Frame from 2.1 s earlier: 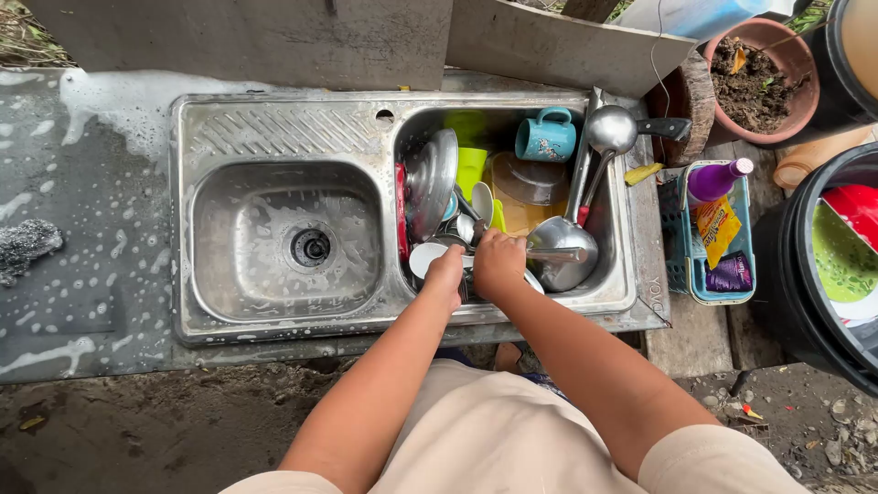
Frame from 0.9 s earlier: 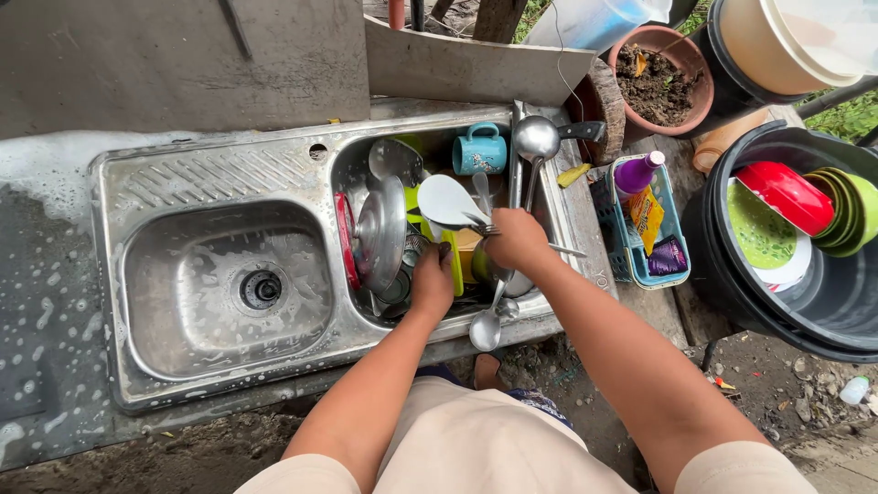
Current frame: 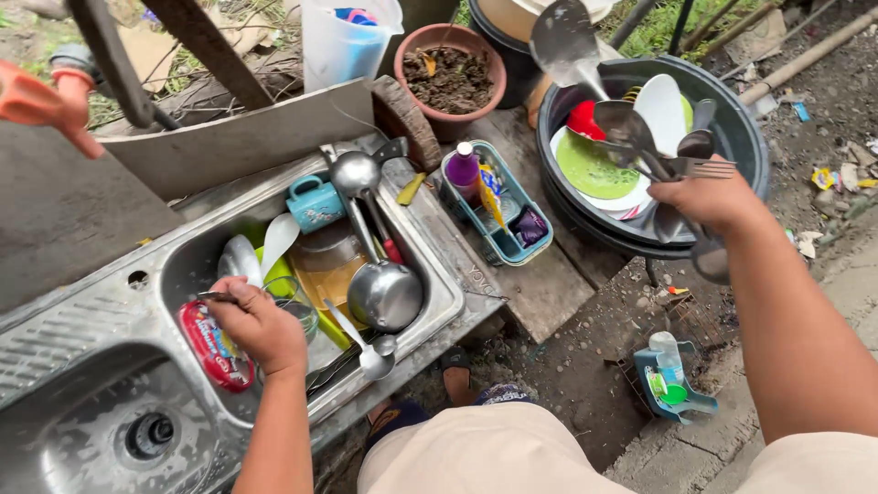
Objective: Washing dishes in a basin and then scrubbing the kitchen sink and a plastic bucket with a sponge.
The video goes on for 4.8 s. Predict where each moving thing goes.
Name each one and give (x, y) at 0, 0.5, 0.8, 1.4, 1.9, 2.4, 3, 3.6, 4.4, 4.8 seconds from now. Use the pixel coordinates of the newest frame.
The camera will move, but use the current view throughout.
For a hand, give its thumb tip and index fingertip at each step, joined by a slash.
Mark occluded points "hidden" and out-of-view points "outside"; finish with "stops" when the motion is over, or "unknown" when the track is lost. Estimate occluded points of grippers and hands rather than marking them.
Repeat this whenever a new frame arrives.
bunch of cutlery with skimmer and white paddle: (645, 144) (734, 171) (704, 180) (659, 190) stops
clear drinking glass: (294, 322) (336, 274) (357, 264) (581, 124) (656, 163) (696, 184) (685, 176) stops
dark-handled utensil: (219, 298) (276, 263) (297, 249) (563, 44) (786, 79) hidden hidden hidden hidden hidden
pair of clear glasses: (272, 363) (272, 363) (272, 363) (272, 363) (272, 363) (272, 363) (272, 363) (272, 363) (288, 339) (288, 337)
metal spoon: (362, 346) (362, 346) (362, 346) (362, 346) (362, 346) (362, 346) (362, 346) (369, 321) (378, 288) (599, 215)
left hand: (236, 282)/(245, 283) (289, 244)/(295, 250) (312, 229)/(316, 237) (588, 41)/(588, 50) (806, 80)/(792, 80) (721, 212)/(738, 175) (365, 326)/(346, 312) (343, 332)/(327, 331) (284, 352)/(290, 353) (281, 357)/(286, 337)
right hand: (652, 192)/(662, 193) (716, 199)/(729, 202) (682, 189)/(696, 195) (703, 182)/(736, 178) (744, 163)/(730, 168) (691, 192)/(684, 191) (740, 160)/(741, 152) (353, 319)/(312, 304) (383, 300)/(382, 294) (593, 230)/(595, 235)

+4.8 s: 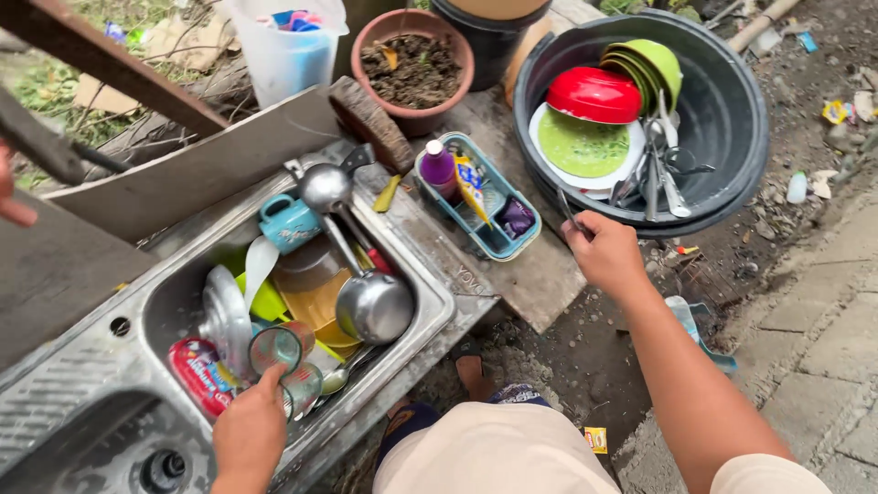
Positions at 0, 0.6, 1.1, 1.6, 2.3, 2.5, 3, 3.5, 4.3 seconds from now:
pair of clear glasses: (285, 368) (690, 73) (660, 89) (676, 131) stops
metal spoon: (569, 213) (789, 143) (718, 151) hidden hidden hidden hidden hidden hidden
round aluminium pot lid: (226, 322) (226, 322) (226, 322) (226, 322) (226, 322) (214, 351) (166, 345) outside (337, 309)
red ice cream tub lid: (203, 376) (203, 376) (203, 376) (203, 376) (203, 376) (203, 376) (197, 399) (191, 424) (685, 27)
left hand: (278, 390)/(282, 370) (698, 71)/(704, 59) (669, 81)/(671, 78) (582, 185)/(574, 161) (319, 390)/(288, 378) (274, 402)/(233, 389) (148, 411)/(106, 393) outside (323, 373)/(311, 346)
right hand: (563, 230)/(567, 234) (768, 159)/(761, 162) (731, 161)/(727, 138) (678, 164)/(679, 162) (339, 305)/(321, 284) (324, 305)/(311, 287) (259, 384)/(255, 369) (205, 467)/(217, 446) (691, 81)/(716, 66)

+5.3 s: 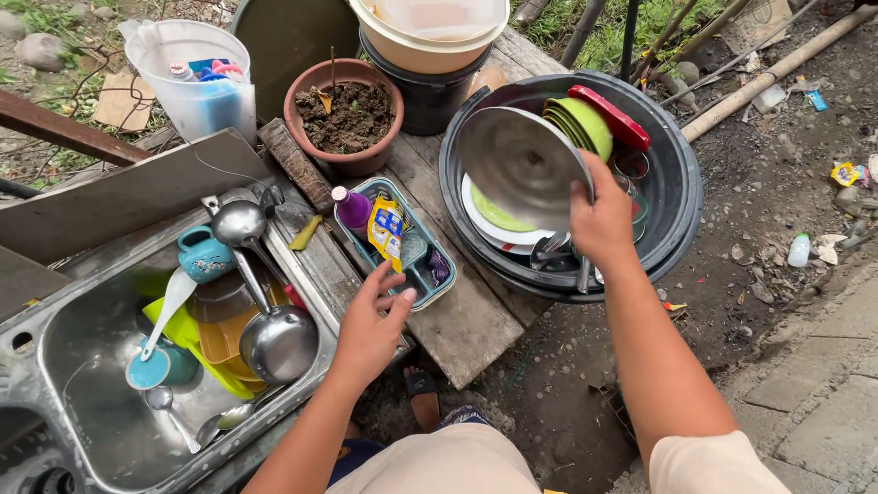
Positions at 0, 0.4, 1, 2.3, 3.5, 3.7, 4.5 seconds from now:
round aluminium pot lid: (524, 167) (508, 137) (546, 111) hidden hidden hidden (495, 142)
white plastic rice paddle: (173, 302) (173, 302) (173, 302) (173, 302) (155, 291) (160, 290) (297, 297)
bunch of metal spoons and forks: (226, 421) (226, 421) (226, 421) (212, 420) (107, 318) (124, 310) (277, 313)
pair of metal spoons: (167, 409) (167, 409) (167, 409) (144, 400) outside (23, 395) (56, 319)
left hand: (412, 292)/(386, 260) (309, 372)/(303, 346) (239, 426)/(231, 405) (172, 410)/(165, 414) (54, 432)/(52, 446) (79, 387)/(81, 404) (94, 325)/(86, 327)
right hand: (574, 184)/(570, 153) (531, 150)/(516, 135) (552, 115)/(535, 104) (217, 413)/(216, 402) (108, 342)/(126, 318) (135, 338)/(142, 323) (273, 350)/(275, 332)

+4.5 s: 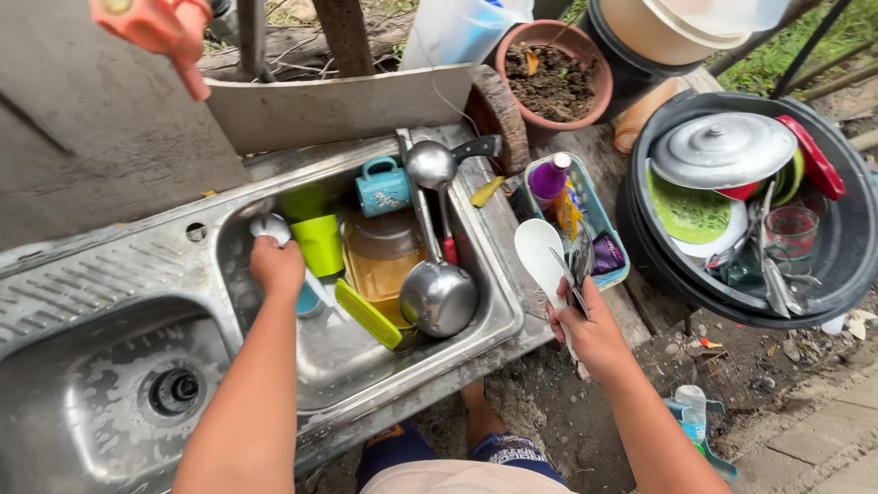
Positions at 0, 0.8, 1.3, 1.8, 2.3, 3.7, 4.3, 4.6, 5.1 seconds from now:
white plastic rice paddle: (543, 261) (775, 270) hidden hidden hidden hidden hidden hidden hidden
bunch of metal spoons and forks: (576, 274) (824, 296) (806, 280) (806, 280) (806, 280) (806, 280) (806, 280) hidden hidden
pair of metal spoons: (272, 231) (821, 235) outside outside outside outside hidden hidden hidden
large steel dipper: (438, 298) (438, 298) (438, 298) (438, 298) (438, 298) (694, 210) (833, 143) outside hidden
steel ladle with red handle: (431, 165) (431, 165) (431, 165) (431, 165) (431, 165) (431, 165) (431, 165) (431, 165) (406, 177)
left hand: (286, 244)/(276, 245) (769, 263)/(750, 234) (856, 253)/(851, 235) (861, 286)/(839, 277) (595, 330)/(593, 317) (656, 315)/(670, 266) (590, 328)/(578, 303) (521, 341)/(500, 318) (429, 381)/(405, 363)
right hand: (556, 311)/(558, 293) (824, 278)/(815, 275) (869, 284)/(861, 274) outside (750, 298)/(745, 276) outside/(825, 271) (836, 214)/(849, 190) (833, 180)/(843, 161) (414, 272)/(429, 228)

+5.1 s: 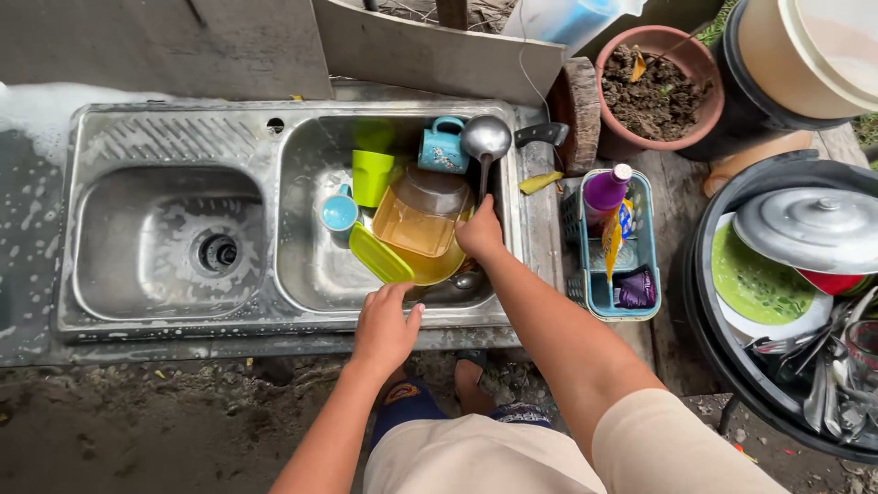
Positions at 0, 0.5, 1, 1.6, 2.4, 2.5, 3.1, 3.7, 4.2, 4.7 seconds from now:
steel ladle with red handle: (486, 139) (505, 146) (464, 103) (495, 95) (868, 244) outside (724, 248) stops
blue patterned mug: (443, 148) (443, 148) (443, 148) (466, 169) (777, 297) (757, 271) stops
smoky glass bowl: (431, 191) (431, 191) (430, 185) (416, 185) (528, 214) (564, 233) (724, 275) (852, 222) (804, 225) (804, 225)
lime green plastic lid: (380, 257) (380, 257) (380, 257) (380, 257) (380, 257) (380, 257) (380, 257) (380, 257) (379, 256) (361, 282)
left hand: (419, 306)/(408, 283) (423, 205)/(408, 197) (417, 180)/(418, 174) (398, 195)/(401, 192) (495, 234)/(504, 228) (526, 251)/(535, 246) (685, 270)/(697, 267) (601, 297)/(595, 277) (386, 253)/(351, 243) (370, 251)/(368, 227)
right hand: (456, 224)/(487, 192) (472, 206)/(468, 201) (447, 161)/(467, 150) (458, 159)/(494, 159) (819, 298)/(865, 319) (848, 312)/(860, 326) (833, 267)/(782, 272) (817, 251)/(842, 257) (440, 253)/(466, 240) (438, 236)/(459, 221)

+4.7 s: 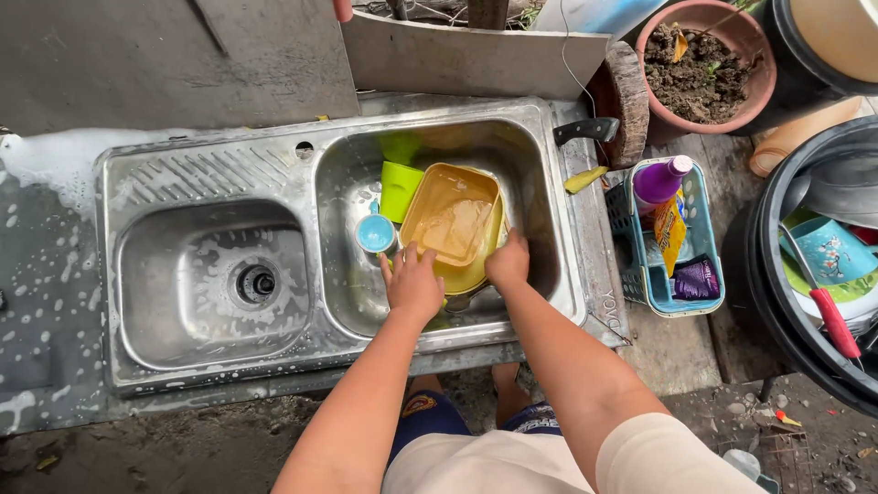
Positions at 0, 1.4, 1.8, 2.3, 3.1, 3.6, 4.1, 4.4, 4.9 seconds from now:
orange plastic tub: (450, 214) (565, 191) (571, 138) (633, 164) outside outside stops
yellow oval lid: (464, 247) (629, 175) (868, 270) outside outside stops
lime green plastic lid: (425, 310) (449, 286) (449, 286) (449, 286) (449, 286) (444, 295) (445, 291) (503, 263) (873, 253)
lime green plastic cup: (398, 189) (398, 189) (398, 189) (398, 189) (398, 189) (398, 189) (473, 246) (557, 245) outside
left hand: (438, 281)/(432, 254) (576, 280)/(568, 257) (602, 255)/(603, 234) (688, 283)/(683, 262) outside (448, 302)/(413, 290) (431, 295)/(423, 289) (501, 277)/(491, 260) outside
right hand: (496, 250)/(515, 231) (661, 237)/(700, 223) outside outside outside (680, 309)/(675, 294) (481, 269)/(480, 259) (609, 256)/(613, 261) outside

